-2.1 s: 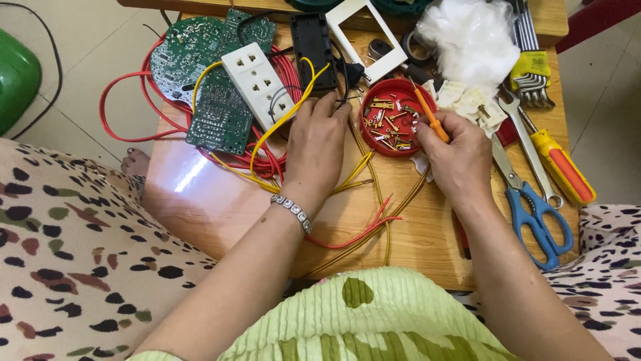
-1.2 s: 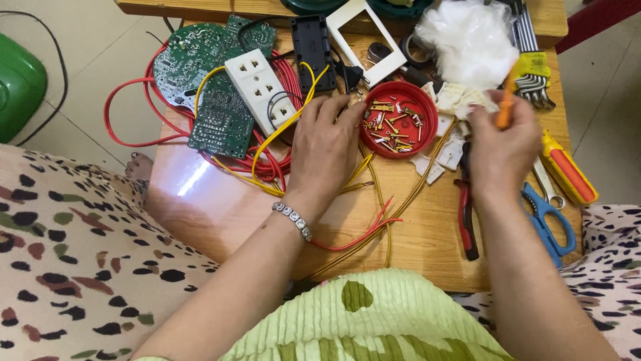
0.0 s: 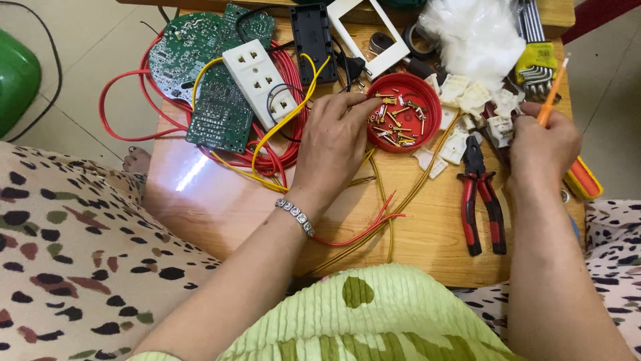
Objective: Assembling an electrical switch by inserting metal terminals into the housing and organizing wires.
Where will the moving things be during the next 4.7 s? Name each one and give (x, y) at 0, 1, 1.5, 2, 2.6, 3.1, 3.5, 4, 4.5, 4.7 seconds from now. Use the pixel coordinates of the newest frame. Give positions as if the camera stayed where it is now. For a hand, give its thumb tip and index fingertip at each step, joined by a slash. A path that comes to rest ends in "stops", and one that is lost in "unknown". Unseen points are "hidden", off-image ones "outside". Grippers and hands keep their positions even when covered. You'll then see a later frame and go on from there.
small orange screwdriver: (552, 94) (583, 87) (478, 82) (442, 100) (430, 104) (423, 99) (420, 96) (413, 103) (407, 106) (406, 109)
left hand: (364, 122)/(376, 98) (363, 119)/(371, 100) (364, 122)/(370, 114) (350, 118)/(356, 119) (345, 121)/(362, 111) (299, 93)/(308, 72) (340, 98)/(347, 78) (336, 98)/(345, 74) (287, 80)/(294, 53) (273, 73)/(277, 50)
right hand: (525, 125)/(521, 112) (538, 111)/(544, 108) (452, 111)/(449, 105) (427, 124)/(428, 117) (415, 128)/(429, 105) (416, 126)/(432, 96) (411, 121)/(428, 90) (405, 128)/(422, 99) (404, 130)/(421, 100) (404, 133)/(418, 104)

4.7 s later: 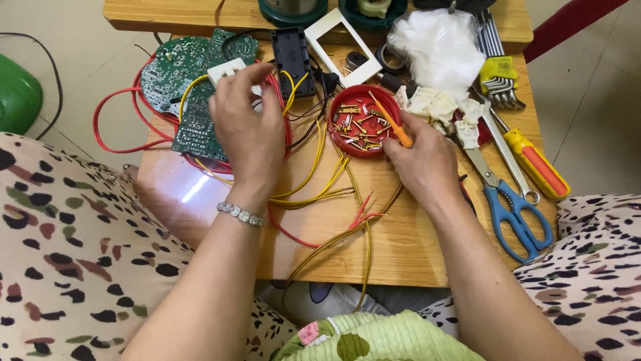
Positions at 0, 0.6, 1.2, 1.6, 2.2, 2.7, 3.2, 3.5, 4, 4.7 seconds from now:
small orange screwdriver: (391, 121) (389, 119) (390, 120) (396, 116) (384, 98) (404, 98) (404, 98) (401, 102) (380, 107) (373, 137)
black socket base with yellow wires: (293, 62) (293, 62) (293, 62) (301, 68) (332, 75) (360, 97) (358, 97) (353, 99) (321, 93) (323, 91)
scorched cream socket cover: hidden hidden hidden hidden (340, 89) (374, 100) (374, 97) (367, 98) (336, 97) (331, 100)
left hand: (266, 90)/(269, 70) (246, 88)/(202, 68) (262, 90)/(247, 45) (290, 91)/(291, 84) (275, 60)/(291, 59) (344, 95)/(340, 101) (386, 150)/(357, 82) (362, 156)/(355, 86) (340, 140)/(322, 96) (338, 130)/(322, 107)
right hand: (389, 144)/(402, 117) (389, 140)/(403, 114) (391, 141)/(405, 116) (388, 141)/(401, 119) (385, 111)/(357, 119) (376, 120)/(376, 109) (373, 126)/(391, 93) (376, 119)/(384, 97) (392, 123)/(382, 115) (383, 150)/(382, 136)

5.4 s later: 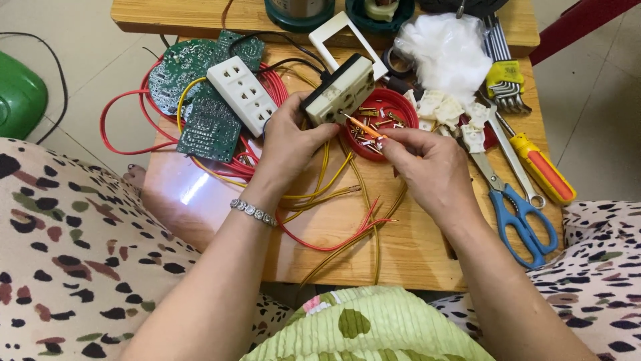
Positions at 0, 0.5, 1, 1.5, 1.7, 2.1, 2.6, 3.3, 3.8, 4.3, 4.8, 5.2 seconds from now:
small orange screwdriver: (369, 130) (368, 131) (369, 131) (372, 146) (367, 140) (368, 140) (375, 152) (371, 154) (370, 144) (366, 147) (372, 157) (369, 146)
black socket base with yellow wires: (332, 81) (330, 79) (333, 79) (338, 80) (340, 84) (341, 85) (343, 82) (345, 87) stops
scorched cream socket cover: (342, 92) (341, 90) (344, 91) (347, 94) (348, 96) (348, 97) (351, 95) (353, 98) stops
left hand: (340, 130)/(324, 96) (340, 127)/(325, 93) (339, 128)/(328, 92) (340, 133)/(331, 93) (341, 136)/(331, 98) stops
right hand: (384, 148)/(380, 137) (385, 145)/(377, 141) (386, 143)/(380, 143) (380, 149)/(360, 148) (378, 151)/(363, 148) (380, 154)/(369, 148) (377, 148)/(369, 151) (377, 154)/(369, 155) (380, 160)/(370, 137) (375, 158)/(360, 147) (381, 156)/(365, 139) (376, 161)/(367, 139)

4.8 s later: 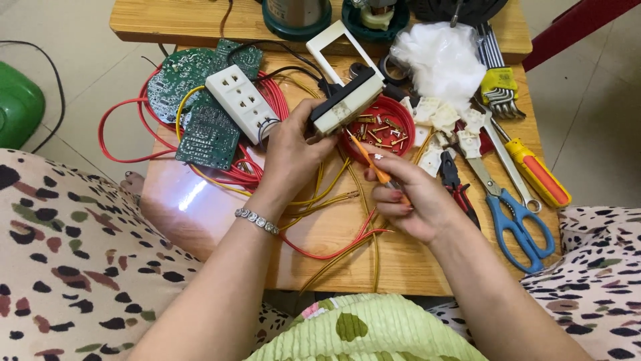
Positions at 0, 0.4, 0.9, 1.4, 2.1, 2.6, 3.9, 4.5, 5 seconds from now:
small orange screwdriver: (369, 160) (365, 150) (362, 148) (375, 164) (365, 145) (373, 154) (364, 141) (371, 141) (371, 140)
right hand: (377, 160)/(362, 143) (372, 165)/(364, 143) (374, 163)/(366, 147) (374, 159)/(363, 159) (379, 157)/(373, 143) (383, 155)/(373, 145) (379, 154)/(372, 149) (388, 151)/(378, 140) (387, 149)/(379, 139)

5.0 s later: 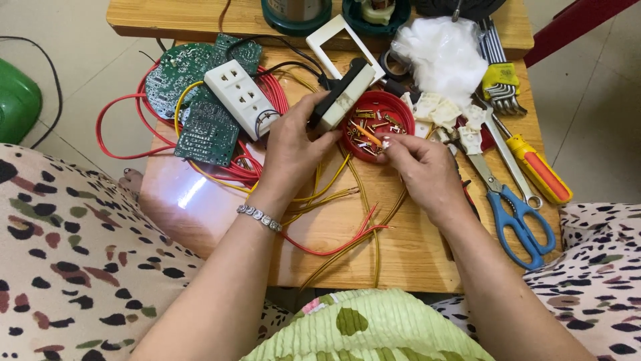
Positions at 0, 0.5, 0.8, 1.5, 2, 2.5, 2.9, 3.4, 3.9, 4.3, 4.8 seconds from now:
small orange screwdriver: (371, 137) (373, 137) (384, 142) (414, 130) (403, 131) (400, 132) (401, 132) (402, 130) (402, 127) (402, 127) (434, 111)
black socket base with yellow wires: (337, 90) (337, 95) (344, 94) (350, 95) (374, 109) (373, 109) (374, 111) (380, 107) (380, 107) (355, 88) (380, 92)
scorched cream socket cover: (348, 97) (349, 100) (356, 98) (362, 99) (384, 119) (382, 119) (384, 121) (387, 118) (388, 117) (367, 97) (390, 101)
left hand: (341, 135)/(332, 92) (339, 140)/(335, 96) (342, 141)/(340, 98) (348, 141)/(347, 99) (362, 160)/(369, 117) (361, 162)/(366, 116) (362, 162)/(368, 116) (361, 155)/(371, 113) (364, 151)/(368, 112) (354, 130)/(344, 94) (371, 143)/(364, 101)
right hand: (387, 147)/(379, 136) (389, 149)/(382, 140) (388, 158)/(385, 136) (398, 146)/(393, 139) (387, 147)/(385, 142) (383, 149)/(385, 141) (384, 149)/(386, 141) (389, 148)/(393, 139) (392, 147)/(394, 136) (390, 143)/(393, 136) (405, 108)/(407, 109)

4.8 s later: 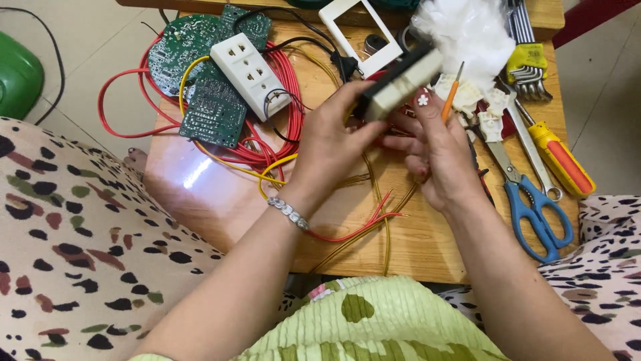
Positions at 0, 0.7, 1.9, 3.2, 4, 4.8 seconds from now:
small orange screwdriver: (451, 96) (451, 103) (515, 96) (376, 119) stops
black socket base with yellow wires: (394, 76) (405, 82) (348, 76) (347, 69) (355, 72) (359, 74)
scorched cream socket cover: (405, 85) (419, 97) (481, 96) (474, 107) stops
left hand: (382, 130)/(376, 85) (402, 122)/(391, 92) (326, 89)/(338, 77) (330, 88)/(332, 67) (324, 90)/(335, 79) (332, 90)/(343, 79)
right hand: (421, 93)/(421, 95) (411, 110)/(418, 81) (469, 110)/(520, 88) (379, 137)/(378, 112) (386, 136)/(384, 115) (397, 134)/(387, 123)

